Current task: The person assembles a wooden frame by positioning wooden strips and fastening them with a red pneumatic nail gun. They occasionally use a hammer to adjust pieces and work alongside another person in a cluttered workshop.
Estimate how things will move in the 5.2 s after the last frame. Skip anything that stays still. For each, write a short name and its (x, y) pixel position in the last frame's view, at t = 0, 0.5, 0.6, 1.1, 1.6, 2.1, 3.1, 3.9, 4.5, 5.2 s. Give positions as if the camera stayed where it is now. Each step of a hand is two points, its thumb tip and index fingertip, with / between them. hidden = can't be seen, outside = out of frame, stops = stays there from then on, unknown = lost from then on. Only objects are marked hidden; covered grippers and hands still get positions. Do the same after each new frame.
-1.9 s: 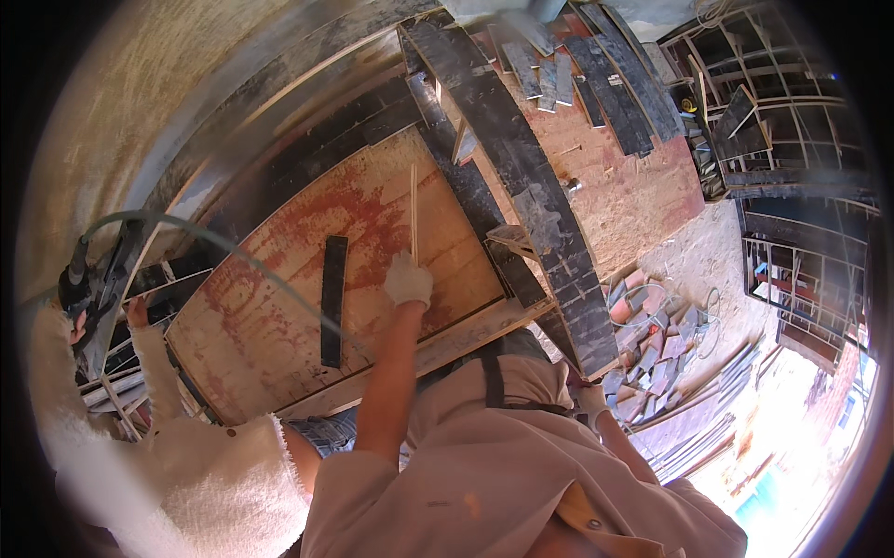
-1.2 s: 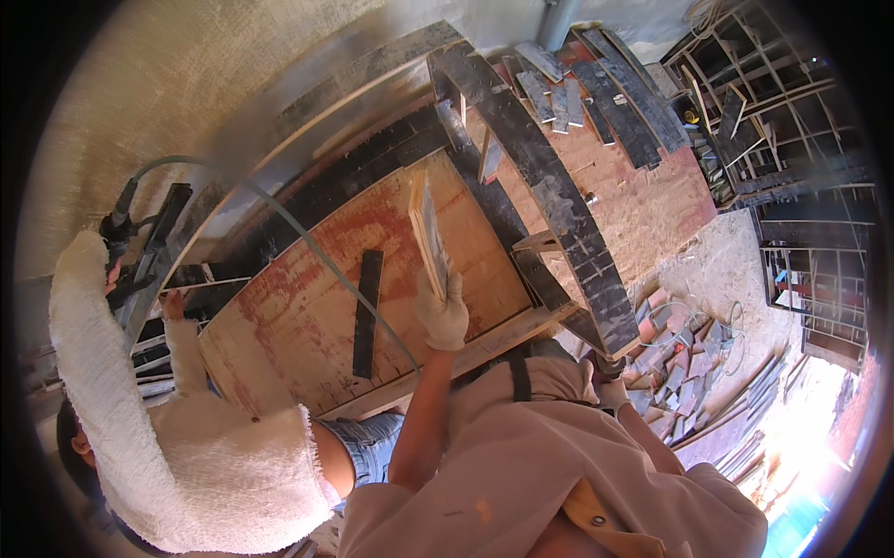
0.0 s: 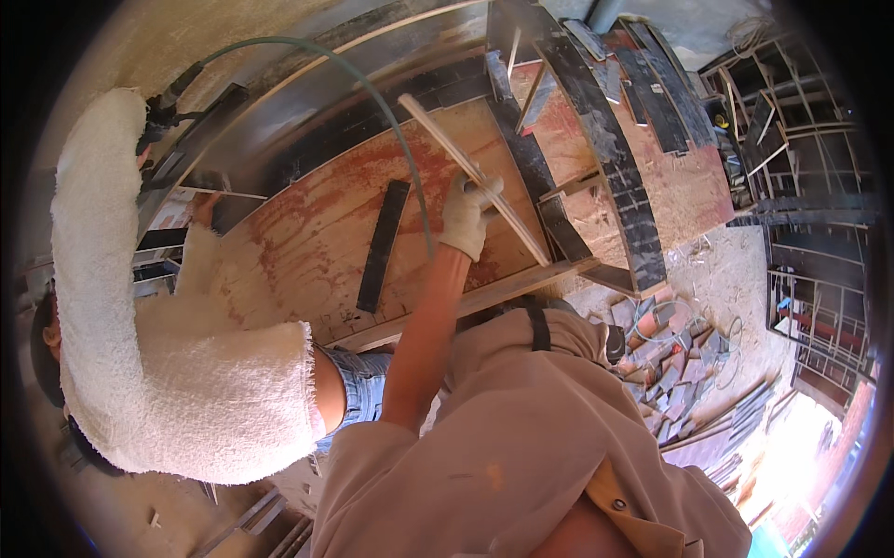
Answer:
red pneumatic nail gun: (612, 343) (617, 340) (623, 336) (715, 234) (673, 25) outside outside outside outside (701, 175)
short plywood strip: (475, 179) (460, 134) (453, 125) (395, 78) (416, 80) (416, 77) (420, 74) (419, 74) (418, 76) (414, 66)
left hand: (491, 180)/(482, 170) (494, 154)/(468, 114) (483, 137)/(453, 100) (412, 72)/(387, 55) (422, 53)/(402, 51) (425, 53)/(411, 42) (432, 50)/(418, 38) (428, 48)/(409, 34) (429, 46)/(409, 32) (510, 75)/(467, 79)
right hand: (595, 367)/(597, 363) (596, 361)/(599, 359) (603, 355)/(605, 354) (699, 251)/(699, 262) (690, 86)/(671, 79) outside outside outside outside (695, 207)/(695, 203)

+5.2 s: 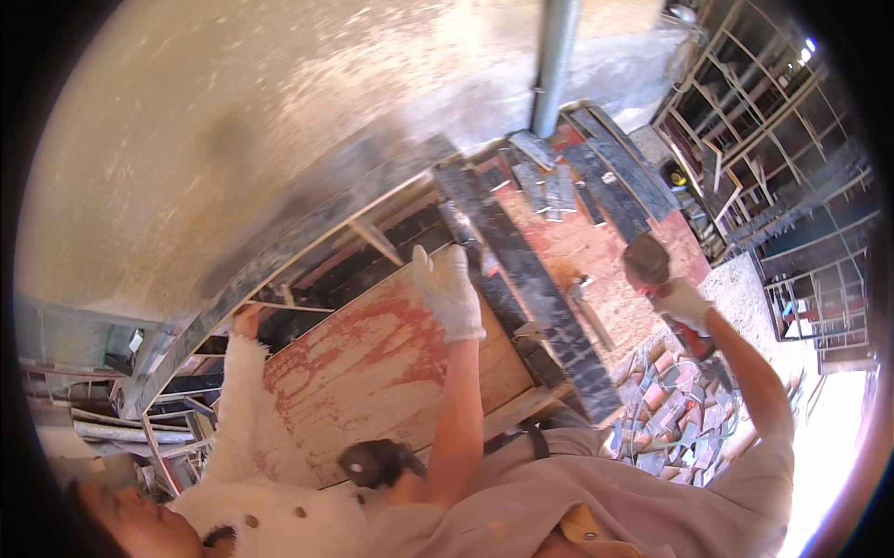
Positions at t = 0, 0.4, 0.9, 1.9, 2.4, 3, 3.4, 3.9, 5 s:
claw hammer: (590, 310) (590, 310) (590, 310) (499, 157) (492, 155) (455, 124) (453, 124) (605, 254) (601, 305)
left hand: (455, 250)/(421, 251) (544, 255)/(482, 248) (507, 275)/(458, 271) (474, 215)/(464, 217) (465, 224)/(461, 226) (478, 194)/(466, 230) (468, 200)/(446, 229) (464, 190)/(458, 212) (526, 469)/(513, 468)
right hand: (658, 309)/(658, 303) (647, 301)/(658, 289) (584, 334)/(595, 300) (504, 172)/(505, 169) (508, 176)/(506, 176) (454, 127)/(481, 143) (452, 133)/(478, 147) (607, 271)/(612, 274) (608, 321)/(597, 298)

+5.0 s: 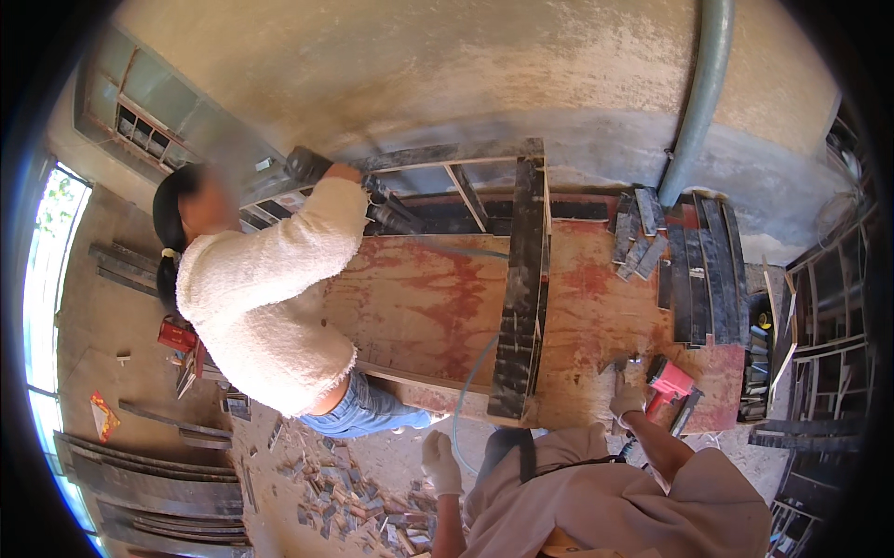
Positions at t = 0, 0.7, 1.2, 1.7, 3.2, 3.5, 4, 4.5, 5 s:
large wooden frame: (522, 286) (522, 286) (522, 286) (522, 286) (522, 286) (522, 286) (335, 277) (295, 194) (317, 308)
left hand: (444, 439)/(438, 432) (461, 479)/(465, 487) (469, 479)/(472, 485) (479, 477)/(478, 480) (412, 470)/(421, 472) (363, 399)/(372, 400) (360, 357)/(369, 369) (275, 258)/(293, 239) (273, 358)/(286, 358)
right hand: (616, 397)/(623, 372) (619, 398)/(634, 393) (604, 389)/(628, 377) (610, 387)/(626, 376) (472, 384)/(484, 386) (377, 239)/(390, 234) (315, 170)/(335, 164) (228, 220)/(244, 206) (276, 394)/(283, 386)

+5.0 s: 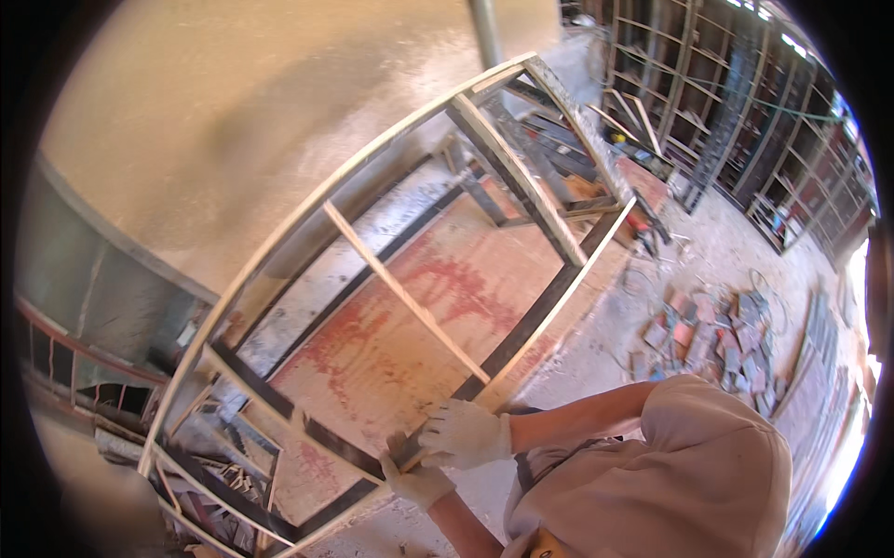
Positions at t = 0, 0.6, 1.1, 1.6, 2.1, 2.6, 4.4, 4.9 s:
red pneumatic nail gun: (641, 223) (641, 223) (641, 223) (617, 219) (639, 169) (607, 143) hidden hidden
large wooden frame: (405, 300) (453, 364) (472, 272) (472, 272) (478, 255) (511, 229) (534, 209) (531, 204)
left hand: (376, 461)/(388, 447) (428, 464)/(427, 454) (537, 302)/(526, 294) (525, 237)/(511, 246) (494, 221)/(507, 220) (511, 203)/(526, 196) (513, 199)/(526, 190) (507, 194)/(520, 183)
right hand: (435, 457)/(432, 438) (616, 194)/(615, 193) (586, 222)/(585, 222) (608, 227)/(629, 217) (638, 177)/(643, 184) (615, 152)/(609, 161) unknown

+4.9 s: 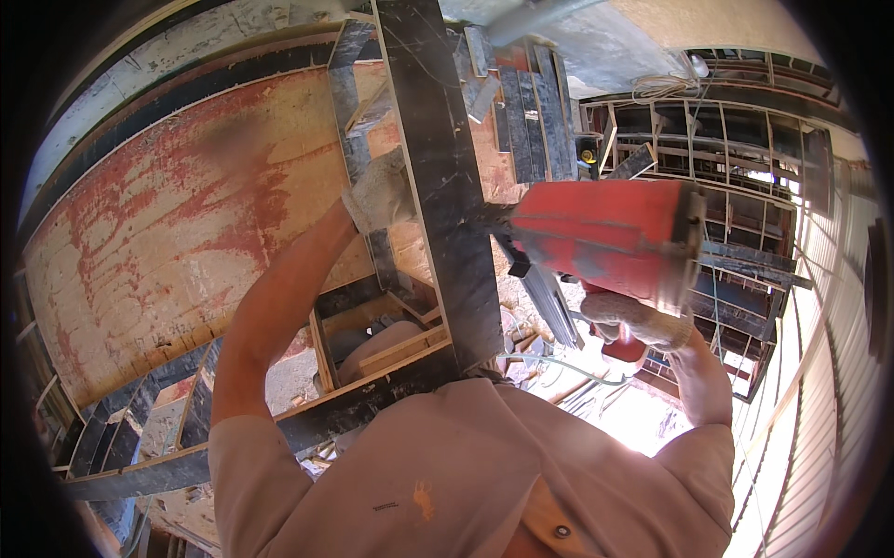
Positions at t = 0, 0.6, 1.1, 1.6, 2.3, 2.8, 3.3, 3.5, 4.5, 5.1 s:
red pneumatic nail gun: hidden (632, 223) (643, 123) (609, 90) (601, 86) (595, 81) (628, 142) (600, 212) (488, 264) (547, 195)
large wooden frame: (433, 188) (428, 171) (431, 152) (433, 142) (432, 138) (433, 139) (405, 142) (405, 142) (357, 145) (370, 148)
left hand: (416, 147)/(449, 150) (384, 112)/(428, 106) (417, 74)/(450, 57) (434, 85)/(456, 72) (441, 88)/(458, 76) (370, 89)/(438, 68) (359, 84)/(398, 84) (389, 70)/(381, 71) (338, 42)/(327, 60) (371, 53)/(362, 51)

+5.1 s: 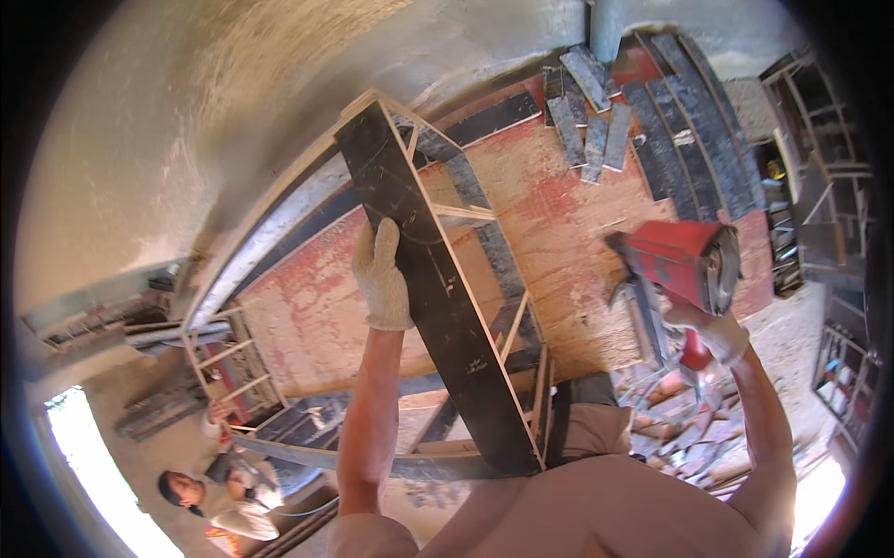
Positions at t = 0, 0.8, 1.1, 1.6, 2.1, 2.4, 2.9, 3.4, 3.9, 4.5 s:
red pneumatic nail gun: (682, 272) (486, 149) (560, 148) (676, 476) (584, 487) (582, 497) (608, 500) (602, 528) (593, 501) (575, 501)
large wooden frame: (419, 293) (463, 283) (474, 285) (487, 353) (506, 357) (507, 367) (511, 360) (513, 360) (511, 371) (516, 364)
left hand: (383, 220)/(390, 205) (408, 207)/(408, 190) (408, 199)/(409, 186) (448, 399)/(450, 389) (465, 399)/(463, 389) (467, 406)/(469, 392) (468, 405)/(466, 390) (470, 403)/(470, 385) (465, 405)/(468, 395) (471, 401)/(470, 391)
right hand: (667, 323)/(666, 285) (523, 223)/(524, 209) (600, 246)/(618, 263) (644, 530)/(642, 506) (572, 522)/(575, 522) (570, 531)/(576, 532) (589, 532)/(591, 532) (580, 549)/(583, 547) (578, 543)/(580, 530) (560, 534)/(569, 520)

